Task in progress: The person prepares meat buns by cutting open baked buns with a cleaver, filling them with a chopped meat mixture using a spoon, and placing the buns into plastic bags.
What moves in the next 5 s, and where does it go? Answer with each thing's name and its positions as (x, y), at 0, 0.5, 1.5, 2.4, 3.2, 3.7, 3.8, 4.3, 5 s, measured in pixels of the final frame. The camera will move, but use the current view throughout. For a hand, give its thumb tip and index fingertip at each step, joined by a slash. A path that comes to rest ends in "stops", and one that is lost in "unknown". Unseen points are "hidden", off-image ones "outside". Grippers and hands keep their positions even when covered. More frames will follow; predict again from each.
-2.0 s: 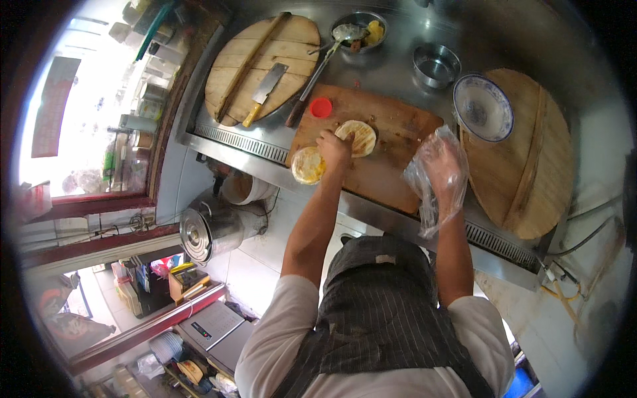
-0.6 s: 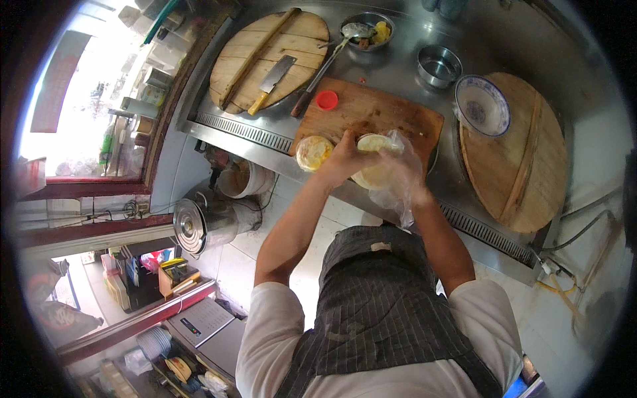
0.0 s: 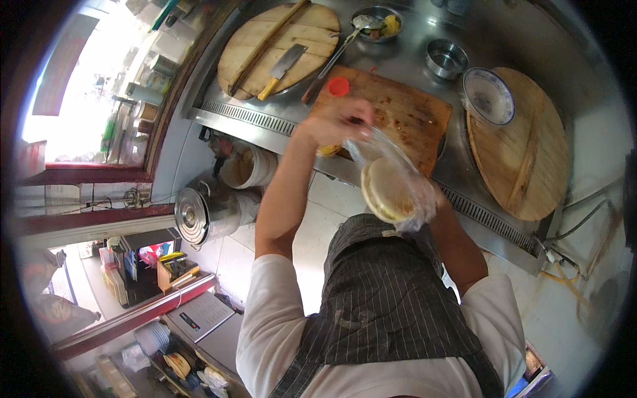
pale round filled bun: (387, 191) (404, 134) (381, 159) (371, 167) (355, 196) (350, 223) (345, 221) (306, 134) (293, 185)
clear plastic bag: (390, 179) (392, 121) (376, 132) (379, 155) (353, 179) (335, 204) (328, 201) (301, 127) (293, 180)
left hand: (371, 137)/(365, 129) (356, 162)/(355, 158) (377, 142)/(371, 123) (366, 154)/(358, 134) (356, 200)/(362, 161) (354, 199)/(354, 186) (343, 196)/(338, 187) (277, 118)/(274, 111) (280, 181)/(273, 167)
right hand: (400, 176)/(389, 171) (424, 129)/(410, 121) (403, 149)/(382, 133) (368, 161)/(355, 146) (334, 154)/(325, 132) (308, 165)/(290, 146) (336, 155)/(304, 139) (322, 167)/(323, 147) (298, 172)/(300, 157)

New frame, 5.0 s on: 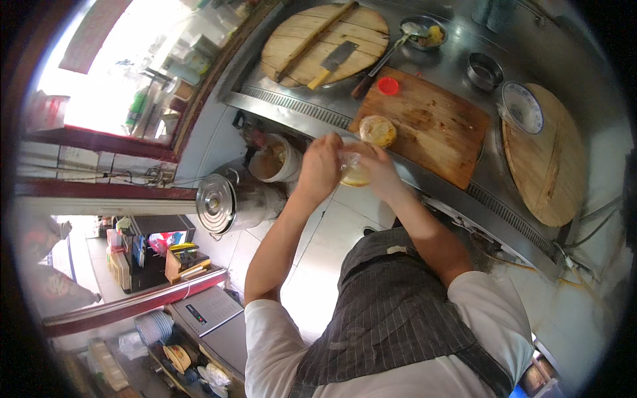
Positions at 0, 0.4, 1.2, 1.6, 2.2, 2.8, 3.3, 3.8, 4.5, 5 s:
pale round filled bun: (353, 169) (386, 143) (320, 168) (240, 340) (242, 388) (213, 396) (214, 387) (217, 396) outside outside
clear plastic bag: (353, 164) (386, 143) (320, 168) (240, 340) (242, 388) (213, 396) (214, 387) (217, 396) outside outside
wrapped bun with yellow filling: (377, 130) (377, 130) (313, 167) (242, 336) (244, 386) (215, 394) (215, 385) (218, 395) outside outside
left hand: (344, 162)/(340, 146) (378, 148)/(369, 132) (324, 172)/(295, 164) (245, 336)/(242, 337) (250, 387)/(254, 387) (218, 394)/(217, 391) (218, 385)/(214, 378) (221, 393)/(217, 385) outside/(217, 394) (216, 396)/(218, 397)
right hand: (357, 158)/(357, 144) (405, 134)/(393, 146) (325, 154)/(320, 144) (235, 327)/(231, 323) (211, 368)/(212, 371) (212, 378)/(208, 374) (211, 373)/(210, 373) (212, 378)/(212, 379) (205, 373)/(204, 372) (201, 374)/(200, 376)

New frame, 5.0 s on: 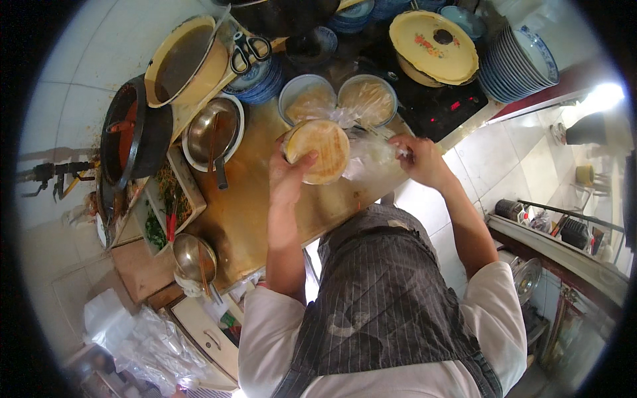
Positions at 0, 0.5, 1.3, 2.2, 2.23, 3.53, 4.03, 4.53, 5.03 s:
pale round filled bun: (317, 151) (361, 155) (320, 111) (385, 147) (385, 147) (382, 144) (372, 167) (371, 175) (369, 178)
clear plastic bag: (317, 151) (361, 155) (320, 111) (385, 147) (385, 147) hidden hidden hidden hidden
wrapped bun with yellow filling: (317, 151) (361, 155) (320, 111) (385, 147) (385, 147) hidden hidden hidden hidden
whitish plastic takeaway bag: (370, 156) (384, 172) (370, 155) (366, 157) (364, 159) (358, 155) (351, 166) (346, 174) (346, 176)
wrapped disposable chopsticks: (332, 111) (332, 111) (332, 111) (332, 111) (332, 111) (332, 111) (324, 93) (320, 86) (309, 67)
left hand: (317, 154)/(299, 133) (345, 150)/(352, 138) (313, 110)/(307, 103) (354, 180)/(345, 163) (344, 188)/(340, 173) (377, 151)/(376, 146) (375, 170)/(370, 166) (383, 182)/(379, 177) (375, 184)/(372, 181)
right hand: (405, 157)/(395, 141) (400, 165)/(396, 148) (414, 150)/(408, 132) (409, 142)/(400, 123) (407, 143)/(398, 123) (385, 173)/(371, 140) (343, 105)/(339, 77) (339, 101)/(334, 96) (334, 77)/(334, 70)

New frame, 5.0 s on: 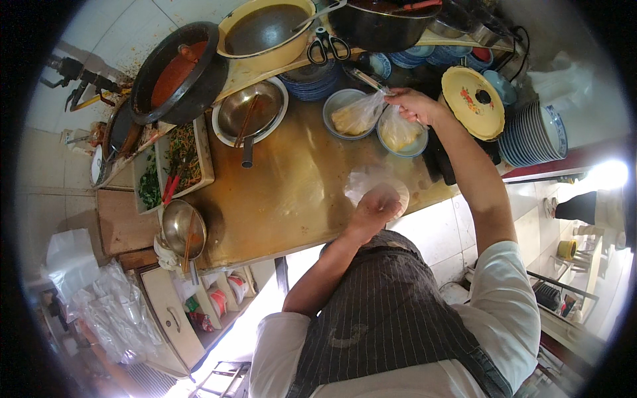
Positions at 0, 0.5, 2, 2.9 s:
pale round filled bun: (392, 198) (391, 199) (442, 241) hidden
whitish plastic takeaway bag: (372, 191) (371, 192) (438, 235) hidden
pair of clear bags of noodles: (377, 121) (370, 121) (556, 274) (589, 274)
wrapped disposable chopsticks: (374, 85) (377, 94) (548, 239) (580, 252)
left hand: (397, 204)/(395, 201) (393, 206)/(390, 203) (467, 214)/(469, 206) (574, 262)/(574, 266)
right hand: (385, 101)/(383, 95) (385, 105)/(376, 93) (539, 255)/(526, 261) (568, 263)/(564, 260)

